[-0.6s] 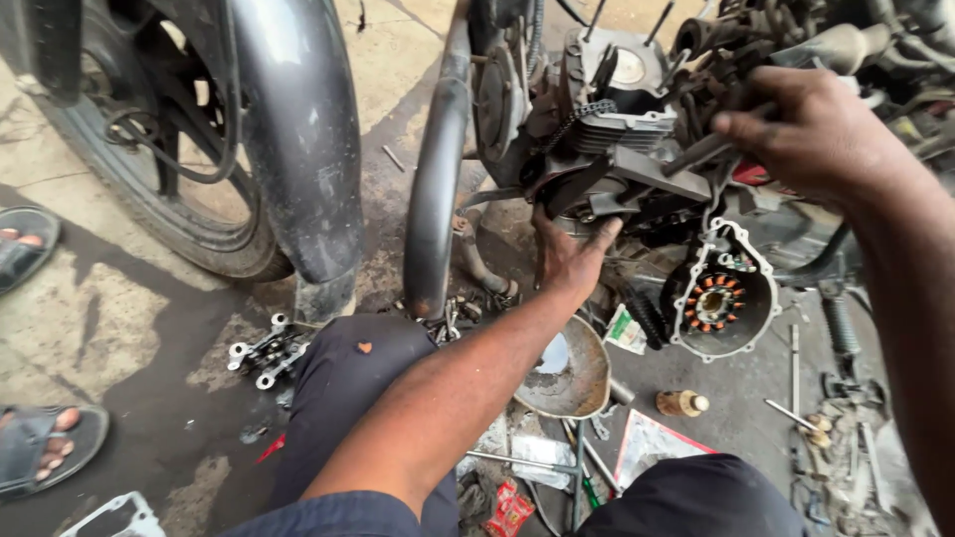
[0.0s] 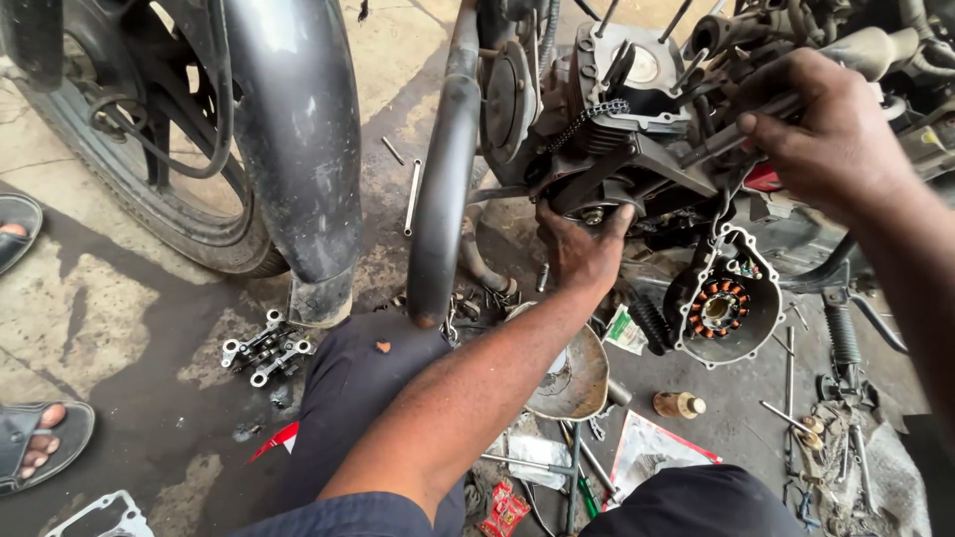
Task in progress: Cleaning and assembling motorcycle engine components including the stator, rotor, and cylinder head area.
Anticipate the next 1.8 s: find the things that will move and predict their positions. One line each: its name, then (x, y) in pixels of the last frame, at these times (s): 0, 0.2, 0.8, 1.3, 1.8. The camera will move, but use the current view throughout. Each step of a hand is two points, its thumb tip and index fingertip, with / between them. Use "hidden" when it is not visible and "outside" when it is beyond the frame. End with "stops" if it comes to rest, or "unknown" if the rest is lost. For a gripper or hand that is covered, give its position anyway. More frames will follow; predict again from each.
right hand: (741, 128)/(744, 106) (750, 113)/(763, 83) (738, 84)/(759, 65) (722, 83)/(752, 79) (731, 97)/(753, 89)

